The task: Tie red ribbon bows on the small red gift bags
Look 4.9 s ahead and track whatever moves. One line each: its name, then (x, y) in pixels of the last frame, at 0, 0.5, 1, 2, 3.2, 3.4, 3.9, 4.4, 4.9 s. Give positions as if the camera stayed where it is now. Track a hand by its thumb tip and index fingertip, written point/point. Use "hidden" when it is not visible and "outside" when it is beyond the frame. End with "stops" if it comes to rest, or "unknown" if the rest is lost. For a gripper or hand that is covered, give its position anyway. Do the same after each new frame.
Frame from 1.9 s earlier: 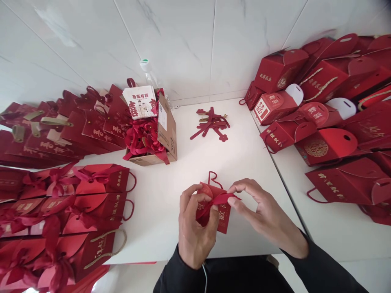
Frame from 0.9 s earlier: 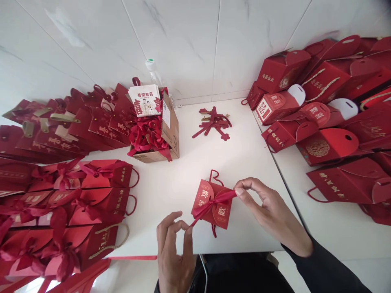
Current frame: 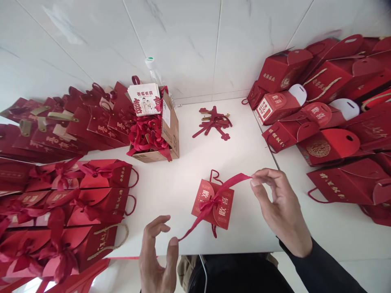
left hand: (169, 233)/(169, 232) (201, 206)/(207, 206) (198, 204)/(203, 205) (191, 204)/(196, 206) (212, 202)/(216, 202) (211, 203)/(216, 203) (211, 204)/(215, 205) (212, 203)/(218, 203) (211, 202)/(215, 201)
right hand: (254, 180)/(255, 179) (226, 197)/(226, 202) (224, 197)/(222, 195) (227, 195)/(230, 204) (226, 198)/(226, 206) (226, 197)/(225, 205) (225, 197)/(222, 198) (223, 197)/(226, 206) (225, 199)/(222, 192)

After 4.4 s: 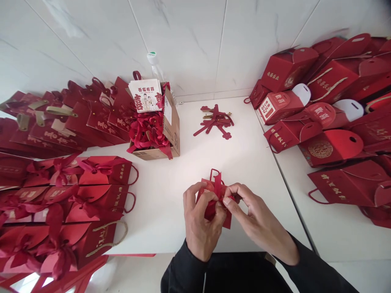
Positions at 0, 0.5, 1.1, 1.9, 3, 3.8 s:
red satin ribbon: (219, 196) (218, 196) (218, 197) (216, 202) stops
left hand: (213, 202)/(218, 202) (212, 201)/(216, 200) (210, 202)/(215, 201) (201, 205)/(203, 208) (196, 208)/(204, 208) (192, 208)/(193, 206)
right hand: (224, 196)/(227, 205) (226, 198)/(223, 191) (230, 196)/(227, 193) (229, 189)/(229, 194) (230, 195)/(229, 199) (229, 195)/(228, 200)

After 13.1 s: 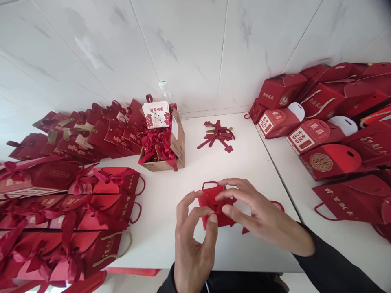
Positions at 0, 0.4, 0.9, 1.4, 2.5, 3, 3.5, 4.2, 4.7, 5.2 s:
red satin ribbon: (257, 216) (261, 208) (262, 204) (260, 203) (209, 204) (208, 203) (207, 204) (209, 203) (211, 205) (211, 201)
left hand: (209, 214)/(215, 214) (206, 214)/(201, 200) (203, 214)/(199, 201) (195, 205)/(198, 211) (189, 215)/(194, 225) (194, 202)/(199, 207) (187, 202)/(191, 208) (187, 200)/(191, 207) (187, 202)/(188, 211) (204, 200)/(211, 204)
right hand: (225, 203)/(218, 201) (220, 200)/(218, 208) (214, 200)/(213, 208) (213, 200)/(209, 201) (236, 208)/(237, 210) (238, 204)/(238, 208) (235, 199)/(245, 218) (236, 194)/(242, 215) (234, 198)/(254, 216) (228, 194)/(239, 212)

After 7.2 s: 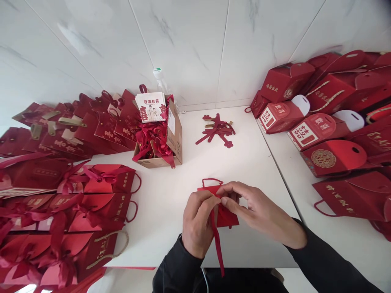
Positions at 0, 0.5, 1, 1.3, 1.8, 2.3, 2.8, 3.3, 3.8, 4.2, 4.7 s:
small red gift box with plain lid: (219, 206) (219, 206) (228, 214) (226, 214) (225, 215) (226, 217) (226, 217) (226, 217) (227, 218) (224, 194) (217, 180)
red satin ribbon: (214, 212) (218, 204) (225, 209) (224, 209) (223, 210) (222, 211) (223, 209) (223, 209) (216, 194) (215, 181) (216, 167)
left hand: (216, 201)/(223, 199) (210, 205)/(214, 204) (208, 212)/(208, 220) (205, 212)/(205, 223) (194, 214)/(194, 205) (195, 214)/(199, 208) (191, 215)/(197, 213) (198, 200)/(201, 209) (208, 179)/(212, 187) (212, 158)/(213, 162) (204, 149)/(204, 144)
right hand: (221, 196)/(220, 201) (230, 190)/(231, 200) (241, 197)/(259, 210) (247, 204)/(253, 208) (258, 201)/(255, 197) (244, 206)/(238, 195) (248, 209)/(246, 208) (247, 210)/(244, 209) (238, 188)/(234, 191) (233, 171)/(230, 176) (226, 158)/(224, 160)

